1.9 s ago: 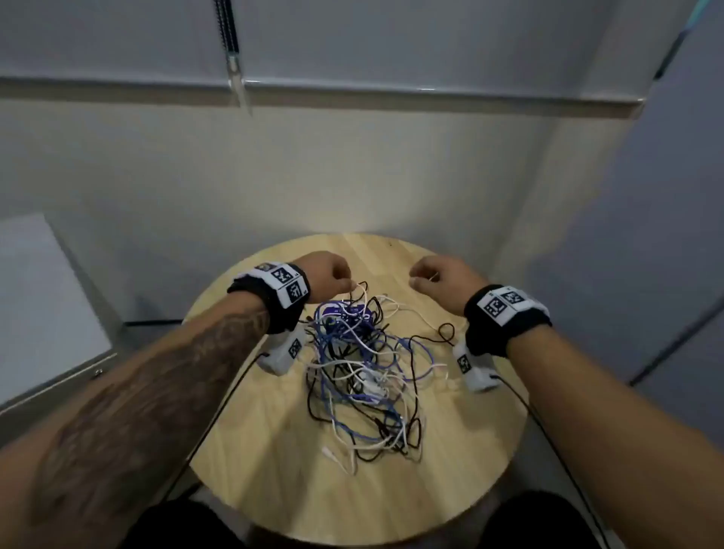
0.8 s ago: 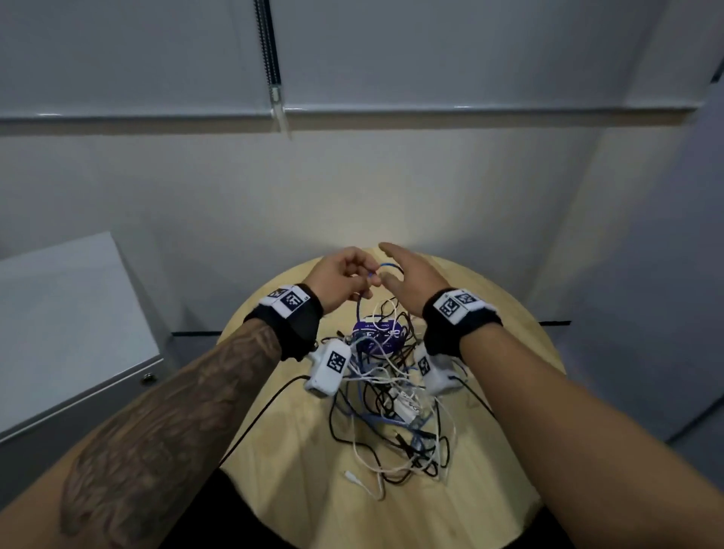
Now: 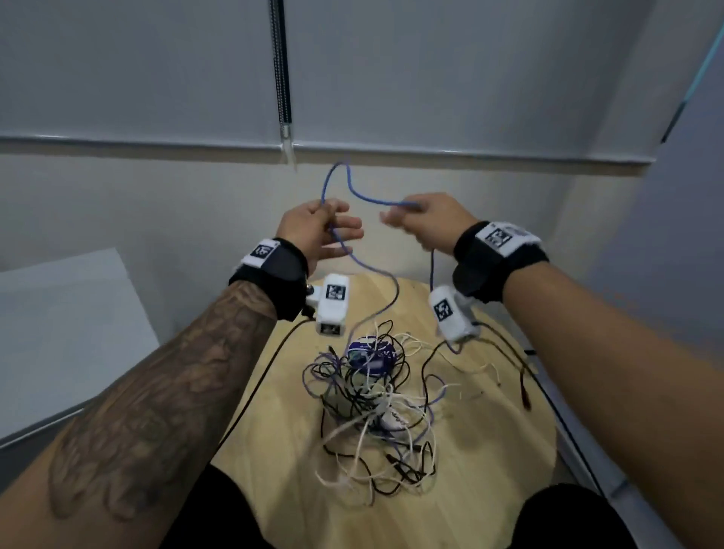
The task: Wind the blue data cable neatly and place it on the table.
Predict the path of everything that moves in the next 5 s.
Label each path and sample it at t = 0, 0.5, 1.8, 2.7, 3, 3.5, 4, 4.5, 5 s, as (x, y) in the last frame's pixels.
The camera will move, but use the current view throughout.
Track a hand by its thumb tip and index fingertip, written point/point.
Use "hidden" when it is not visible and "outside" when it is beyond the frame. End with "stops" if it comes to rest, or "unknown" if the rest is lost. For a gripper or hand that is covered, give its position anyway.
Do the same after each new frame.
blue data cable: (360, 197) (391, 175) (268, 198) (405, 195) (405, 233) (415, 200) (378, 275) (396, 247) (402, 254)
left hand: (331, 200)/(345, 209) (393, 266)/(394, 263) (291, 198)/(302, 198) (344, 255)/(353, 267) (348, 254)/(358, 261) (353, 277)/(356, 296) (369, 265)/(377, 283) (374, 306)/(388, 293) (356, 255)/(365, 274)
right hand: (380, 216)/(390, 227) (375, 162)/(372, 189) (423, 323)/(432, 341) (410, 184)/(418, 191) (439, 191)/(437, 181) (434, 169)/(434, 182) (368, 269)/(359, 256) (400, 230)/(407, 239) (419, 242)/(427, 256)

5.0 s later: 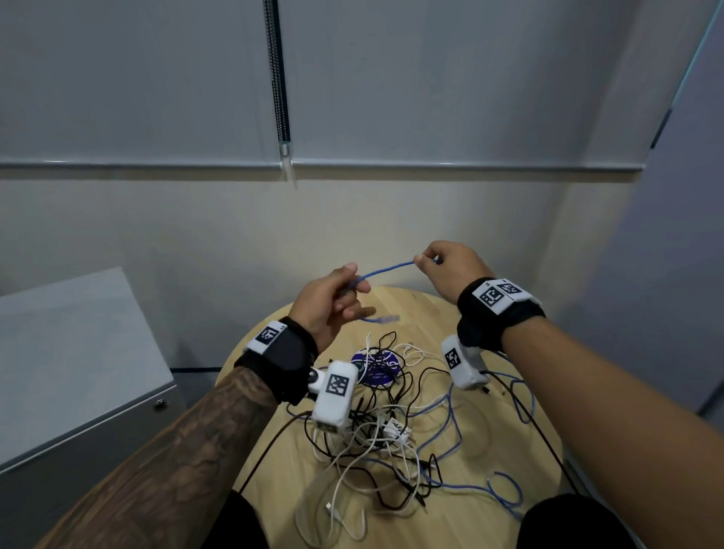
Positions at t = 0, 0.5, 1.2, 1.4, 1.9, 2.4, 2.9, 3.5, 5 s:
blue data cable: (399, 266) (358, 313) (386, 293) (385, 285) (351, 303) (392, 312) (350, 312) (392, 313) (346, 302)
left hand: (355, 269)/(364, 286) (318, 237)/(339, 245) (378, 285)/(395, 310) (376, 283)/(399, 291) (337, 279)/(344, 272) (385, 306)/(409, 319) (341, 289)/(354, 285) (386, 305)/(413, 317) (340, 280)/(353, 279)
right hand: (416, 254)/(425, 267) (363, 325)/(372, 340) (394, 280)/(386, 282) (401, 274)/(389, 272) (365, 357)/(376, 374) (404, 288)/(401, 295) (363, 378)/(379, 395) (410, 283)/(408, 292) (366, 355)/(373, 369)

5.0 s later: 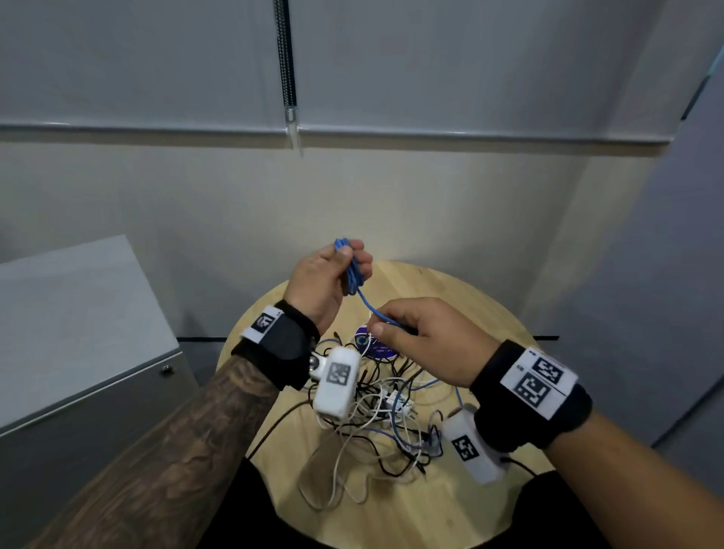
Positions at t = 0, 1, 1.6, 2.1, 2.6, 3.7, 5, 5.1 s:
blue data cable: (352, 272) (340, 294) (377, 346) (318, 301) (353, 313) (373, 360) (377, 451) (381, 455)
left hand: (346, 249)/(360, 248) (327, 269)/(339, 267) (385, 316)/(396, 351) (300, 272)/(305, 283) (354, 299)/(366, 303) (363, 327)/(361, 354) (366, 420)/(371, 438) (371, 423)/(375, 441)
right hand: (372, 325)/(378, 339) (367, 363)/(361, 366) (398, 310)/(399, 321) (376, 355)/(374, 365) (370, 368)/(379, 376) (378, 374)/(385, 368) (412, 428)/(409, 423) (408, 432)/(406, 424)

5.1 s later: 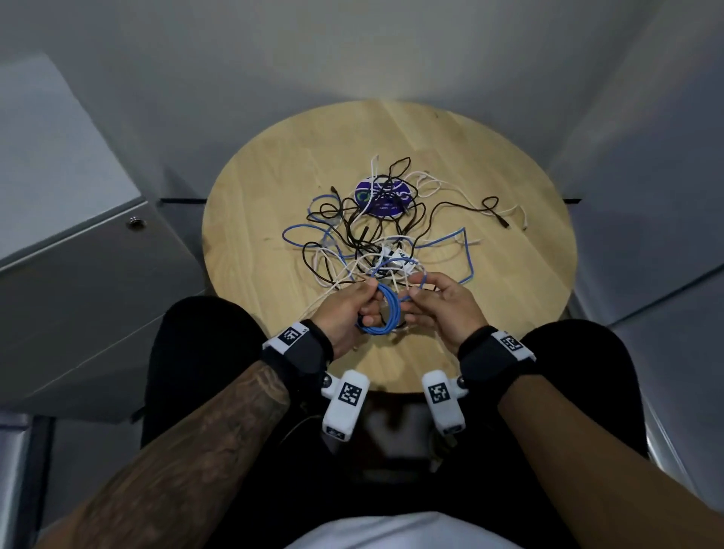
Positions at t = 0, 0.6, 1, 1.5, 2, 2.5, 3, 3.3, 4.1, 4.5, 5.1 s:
blue data cable: (381, 309) (365, 297) (361, 280) (364, 286) (367, 298) (373, 296) (369, 295) (366, 291) (347, 243) (367, 242) (364, 241)
left hand: (371, 279)/(375, 296) (356, 269)/(368, 280) (355, 256)/(360, 265) (368, 271)/(370, 264) (369, 286)/(367, 279) (379, 282)/(388, 275) (378, 281)/(373, 281) (370, 268)/(369, 278) (340, 213)/(338, 231) (357, 210)/(356, 228) (350, 212)/(352, 228)
right hand: (411, 289)/(409, 280) (383, 277)/(373, 278) (343, 284)/(360, 246) (365, 253)/(356, 256) (372, 263)/(369, 244) (372, 253)/(361, 263) (368, 255)/(365, 253) (367, 243)/(367, 257) (431, 163)/(438, 162) (386, 240)/(378, 211) (353, 247)/(369, 188)

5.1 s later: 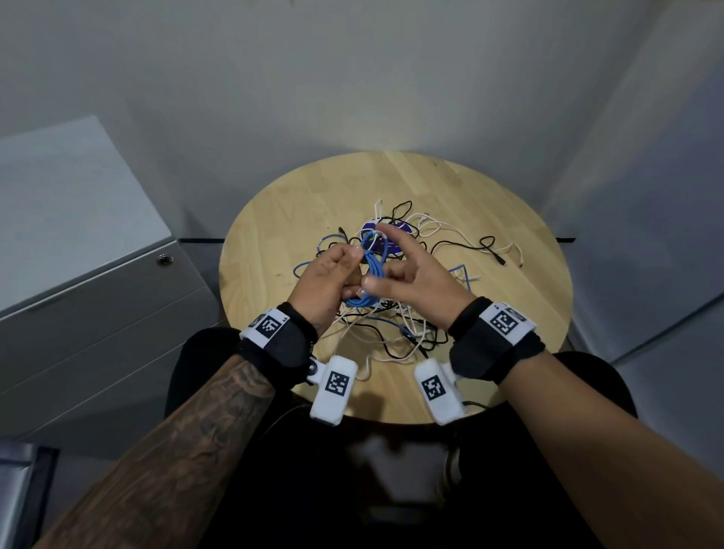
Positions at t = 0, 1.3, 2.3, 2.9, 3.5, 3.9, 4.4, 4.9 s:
blue data cable: (371, 275) (366, 286) (367, 284) (396, 282) (377, 252) (370, 251) stops
left hand: (359, 249)/(360, 263) (369, 271)/(369, 268) (377, 261)/(365, 269) (389, 267)/(397, 278) (373, 240)/(383, 241) (364, 247)/(363, 246) (366, 243)/(364, 244) (361, 246)/(356, 240)
right hand: (361, 280)/(375, 228) (386, 248)/(380, 243) (380, 245)/(370, 246) (437, 192)/(428, 200) (382, 257)/(378, 254) (376, 254)/(370, 248) stops

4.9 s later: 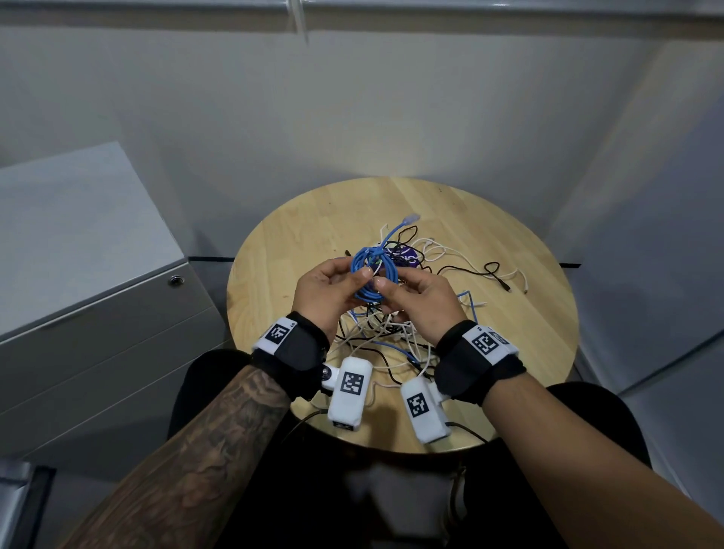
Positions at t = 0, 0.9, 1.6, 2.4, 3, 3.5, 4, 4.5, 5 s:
blue data cable: (373, 273) (370, 274) (374, 270) (374, 280) (381, 283) (368, 282) (365, 281) (365, 272) (299, 285)
left hand: (368, 272)/(363, 266) (360, 269)/(359, 271) (369, 266)/(363, 262) (370, 271)/(371, 267) (377, 280)/(388, 243) (369, 257)/(372, 249) (358, 257)/(358, 257) (359, 246)/(363, 254) (296, 271)/(292, 275)
right hand: (378, 279)/(375, 271) (373, 290)/(378, 267) (383, 276)/(387, 261) (396, 261)/(384, 261) (384, 285)/(375, 273) (369, 279)/(365, 263) (371, 280)/(368, 265) (383, 272)/(374, 253) (401, 273)/(399, 273)

